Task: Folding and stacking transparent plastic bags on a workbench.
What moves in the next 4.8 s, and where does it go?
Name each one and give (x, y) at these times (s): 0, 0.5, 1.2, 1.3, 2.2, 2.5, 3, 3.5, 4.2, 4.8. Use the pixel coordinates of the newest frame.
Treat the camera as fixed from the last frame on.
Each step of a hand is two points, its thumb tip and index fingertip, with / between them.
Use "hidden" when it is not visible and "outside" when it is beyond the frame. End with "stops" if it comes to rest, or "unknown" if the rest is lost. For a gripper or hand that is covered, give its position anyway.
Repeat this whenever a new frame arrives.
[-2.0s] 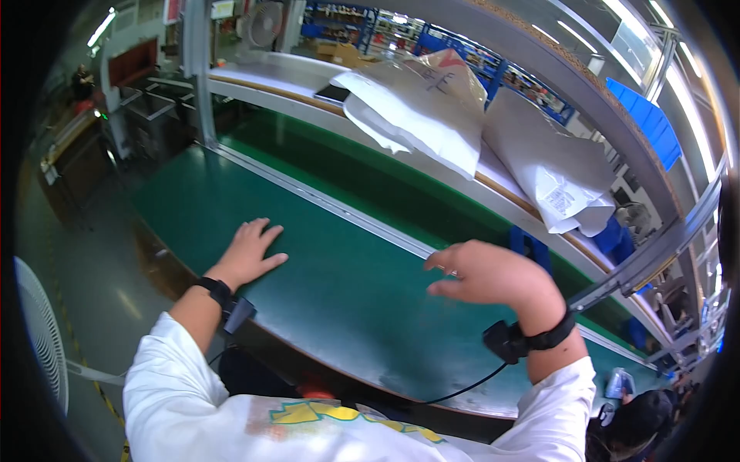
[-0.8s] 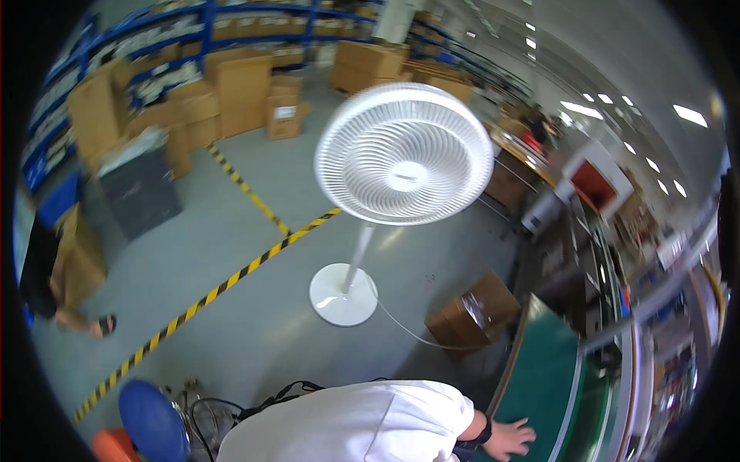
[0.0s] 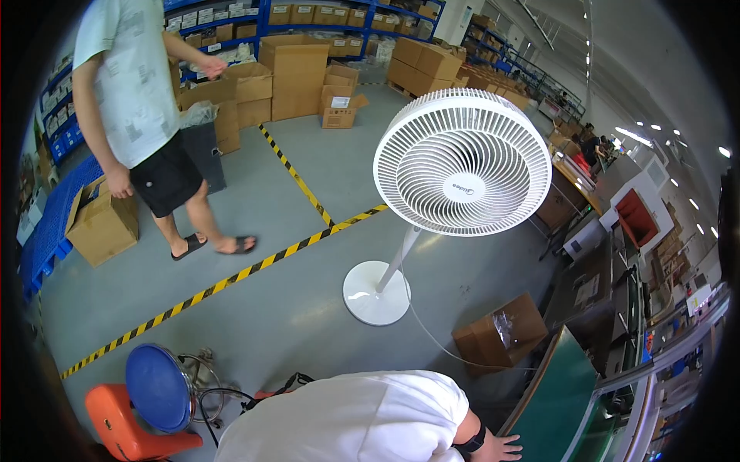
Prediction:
left hand: outside outside outside outside (498, 458)/(514, 449) (503, 455)/(517, 446) (499, 456)/(515, 446) (500, 458)/(517, 449) outside outside

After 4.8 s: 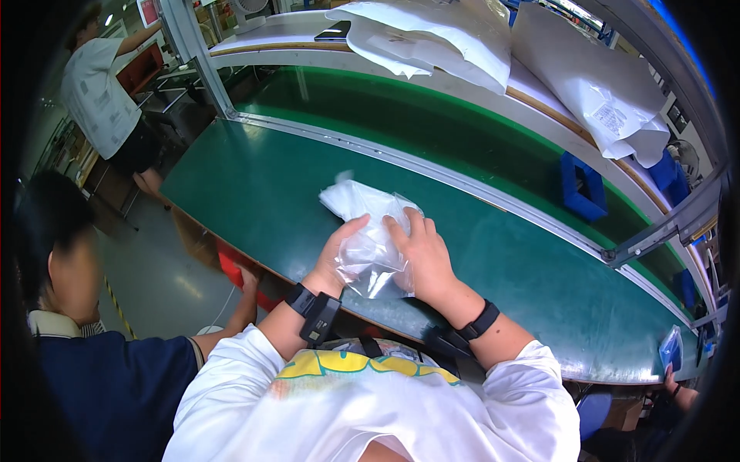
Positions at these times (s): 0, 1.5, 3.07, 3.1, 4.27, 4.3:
stack of transparent plastic bags: (370, 234) (402, 247) (369, 235) (369, 234) (420, 238) (422, 238)
left hand: (358, 213)/(387, 214) (387, 266)/(401, 231) (333, 239)/(353, 234) (334, 239)/(353, 234) (381, 279)/(384, 247) (380, 277)/(381, 246)
right hand: (398, 265)/(393, 221) (418, 209)/(412, 215) (423, 210)/(398, 255) (422, 210)/(397, 249) (450, 202)/(448, 187) (450, 201)/(449, 187)

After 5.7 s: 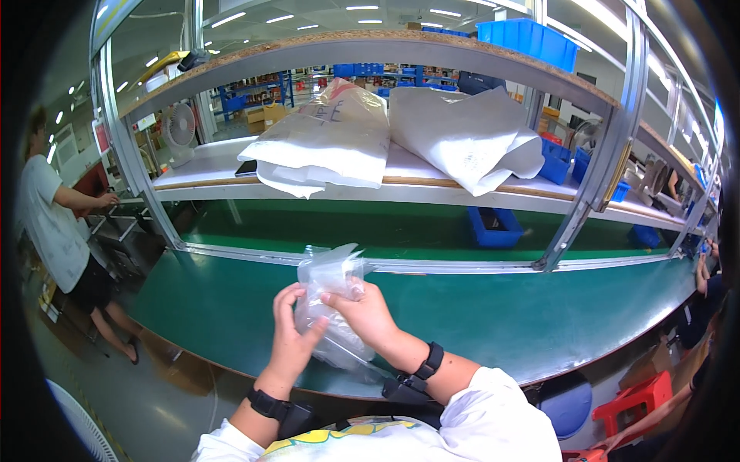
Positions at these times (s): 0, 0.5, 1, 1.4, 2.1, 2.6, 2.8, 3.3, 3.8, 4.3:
stack of transparent plastic bags: (334, 310) (346, 295) (334, 288) (331, 286) (329, 291) (328, 296) (328, 297) (330, 297) (327, 289) (323, 285)
left hand: (323, 318)/(303, 295) (324, 272)/(323, 275) (315, 267)/(316, 262) (317, 270)/(340, 263) (316, 264)/(327, 257) (317, 262)/(325, 257) (317, 263)/(325, 257) (316, 262)/(326, 258) (308, 259)/(317, 256) (300, 257)/(310, 254)
right hand: (325, 297)/(322, 287) (342, 275)/(343, 269) (335, 268)/(336, 258) (335, 276)/(335, 261) (333, 270)/(335, 255) (331, 273)/(332, 260) (331, 271)/(331, 260) (333, 268)/(334, 258) (331, 268)/(339, 256) (327, 269)/(335, 254)

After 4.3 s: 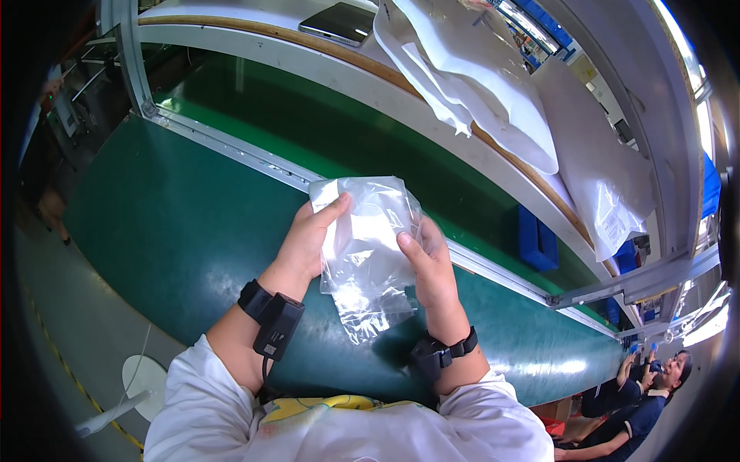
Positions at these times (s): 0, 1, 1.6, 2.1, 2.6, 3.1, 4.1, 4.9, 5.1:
stack of transparent plastic bags: (368, 252) (372, 255) (373, 259) (363, 230) (360, 214) (364, 225) (343, 247) (356, 259) (352, 258)
left hand: (346, 195)/(355, 191) (363, 212)/(364, 200) (366, 221)/(368, 205) (352, 201)/(354, 185) (348, 194)/(348, 175) (340, 191)/(342, 175) (328, 197)/(357, 200) (336, 201)/(353, 207) (333, 200)/(351, 206)
right hand: (392, 241)/(398, 212) (406, 226)/(394, 223) (413, 218)/(398, 208) (387, 239)/(401, 217) (370, 264)/(370, 224) (383, 289)/(397, 270) (370, 272)/(369, 226) (391, 291)/(377, 285) (437, 263)/(387, 264)

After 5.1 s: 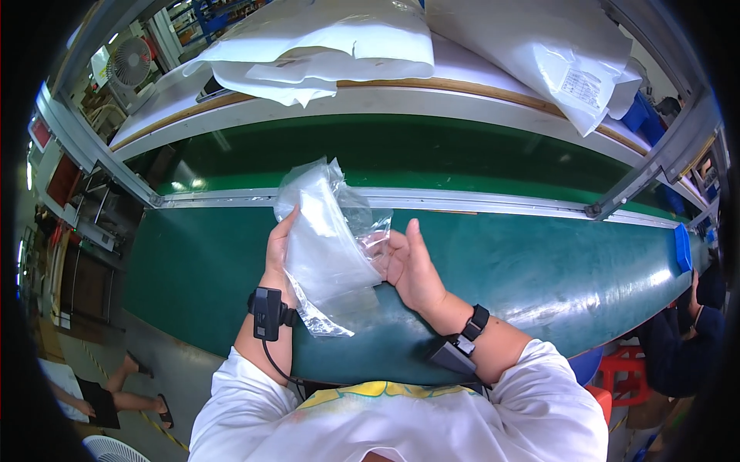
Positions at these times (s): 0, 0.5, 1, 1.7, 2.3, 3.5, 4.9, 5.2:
stack of transparent plastic bags: (328, 246) (353, 249) (348, 255) (349, 265) (365, 248) (336, 238) (391, 264) (390, 262)
left hand: (296, 205)/(319, 203) (326, 207)/(346, 203) (330, 211)/(345, 206) (339, 205)/(342, 190) (335, 205)/(347, 190) (311, 195)/(324, 188) (395, 260)/(391, 222) (396, 262)/(390, 222)
right hand: (407, 220)/(363, 240) (419, 215)/(411, 202) (389, 231)/(379, 229) (371, 307)/(326, 282) (369, 212)/(383, 179) (346, 245)/(340, 225) (423, 275)/(425, 251) (446, 284)/(465, 258)

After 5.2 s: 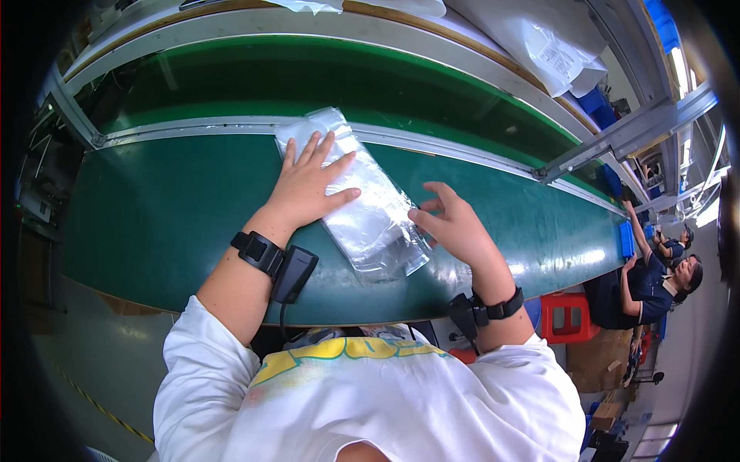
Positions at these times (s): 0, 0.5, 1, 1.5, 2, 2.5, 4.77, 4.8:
stack of transparent plastic bags: (350, 195) (349, 192) (353, 192) (348, 187) (350, 186) (344, 181) stops
left hand: (355, 195)/(350, 156) (357, 196)/(351, 153) (362, 200)/(361, 154) (362, 216)/(364, 170) (361, 216)/(365, 171) (358, 212)/(359, 173) (353, 209)/(344, 183) (352, 208)/(343, 182)
right hand: (411, 216)/(424, 196) (399, 244)/(405, 247) (414, 241)/(421, 243) (402, 217)/(410, 214) (407, 227)/(412, 227) (418, 171)/(420, 164) (330, 143)/(336, 125) (331, 143)/(334, 124)

